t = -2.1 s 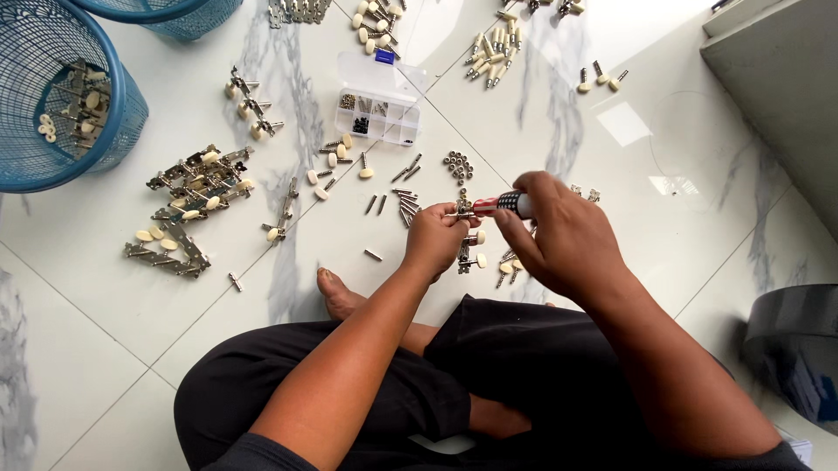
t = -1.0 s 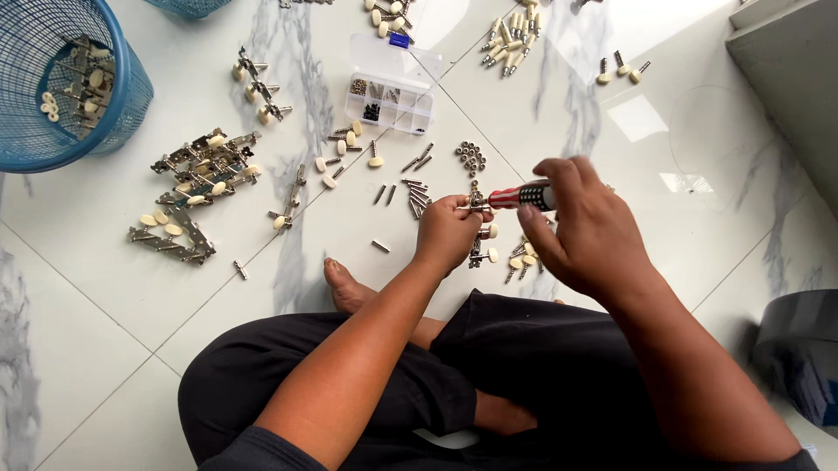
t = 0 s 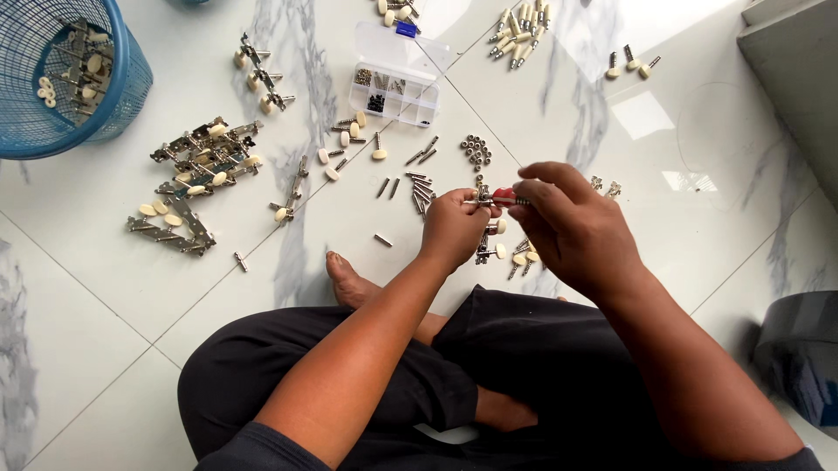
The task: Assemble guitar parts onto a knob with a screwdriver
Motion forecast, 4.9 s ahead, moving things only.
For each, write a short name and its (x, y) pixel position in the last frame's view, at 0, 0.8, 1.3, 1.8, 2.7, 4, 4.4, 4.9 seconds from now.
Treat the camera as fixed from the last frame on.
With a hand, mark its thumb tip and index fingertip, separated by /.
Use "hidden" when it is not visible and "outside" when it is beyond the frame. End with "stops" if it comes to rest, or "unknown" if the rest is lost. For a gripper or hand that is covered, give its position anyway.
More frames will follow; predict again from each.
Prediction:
stars-and-stripes screwdriver: (511, 198) (531, 196) (528, 195) (525, 205) (526, 205) (520, 209) (522, 207) (511, 220)
metal tuner strip with three cream knobs: (487, 226) (487, 227) (488, 225) (487, 225) (482, 215) (474, 185) stops
left hand: (489, 213)/(487, 198) (483, 214)/(479, 198) (485, 214)/(482, 197) (480, 211)/(474, 194) (476, 212)/(470, 191) (463, 184)/(452, 166) (464, 184)/(448, 148) (468, 184)/(463, 153)
right hand: (522, 209)/(515, 191) (528, 201)/(552, 179) (532, 213)/(539, 168) (528, 210)/(554, 194) (524, 223)/(547, 182) (521, 234)/(546, 213) (523, 229)/(530, 201) (508, 238)/(518, 214)

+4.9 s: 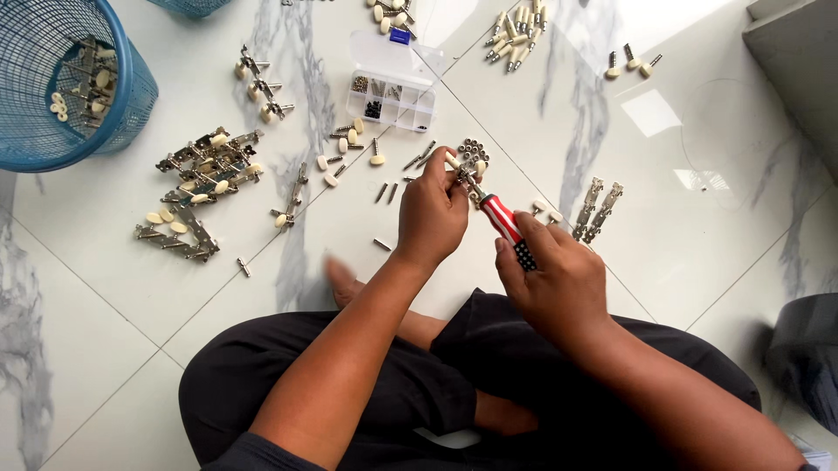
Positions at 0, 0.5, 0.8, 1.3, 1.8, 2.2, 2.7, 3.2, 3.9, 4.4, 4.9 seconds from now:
stars-and-stripes screwdriver: (503, 222) (510, 217) (534, 203) (459, 260) (482, 262) stops
metal tuner strip with three cream knobs: (467, 182) (467, 179) (426, 167) (459, 173) (473, 189) (503, 230) (524, 208) (485, 227) (493, 205) (495, 197) (629, 42)
left hand: (464, 187)/(458, 156) (454, 187)/(456, 155) (418, 151)/(385, 134) (450, 162)/(434, 129) (464, 174)/(459, 149) (493, 232)/(483, 179) (501, 234)/(511, 201) (468, 242)/(468, 248) (476, 215)/(477, 220) (481, 207)/(482, 203) (479, 215)/(477, 203)
right hand: (503, 241)/(513, 216) (511, 234)/(513, 214) (537, 225)/(537, 206) (491, 270)/(479, 253) (493, 248)/(488, 232) (499, 243)/(499, 240) (502, 229)/(509, 219) (471, 261)/(475, 255) (479, 239)/(483, 239) (487, 234)/(487, 235) (607, 89)/(603, 90)

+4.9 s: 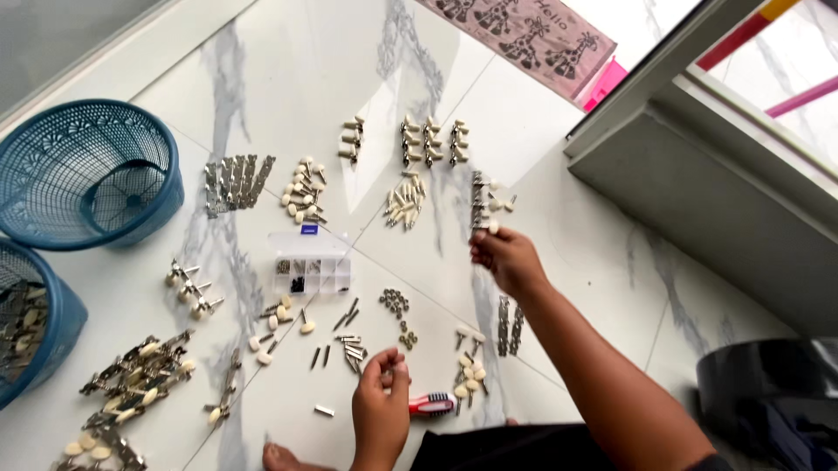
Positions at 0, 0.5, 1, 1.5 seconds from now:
metal tuner strip with three cream knobs: (479, 204) (486, 140) (478, 145) (498, 175)
left hand: (400, 366)/(398, 353) (405, 375)/(401, 361) (406, 371)/(402, 357) (388, 319)/(382, 311)
right hand: (476, 237)/(475, 237) (495, 166)/(490, 169) (481, 168)/(489, 178) (389, 456)/(377, 448)

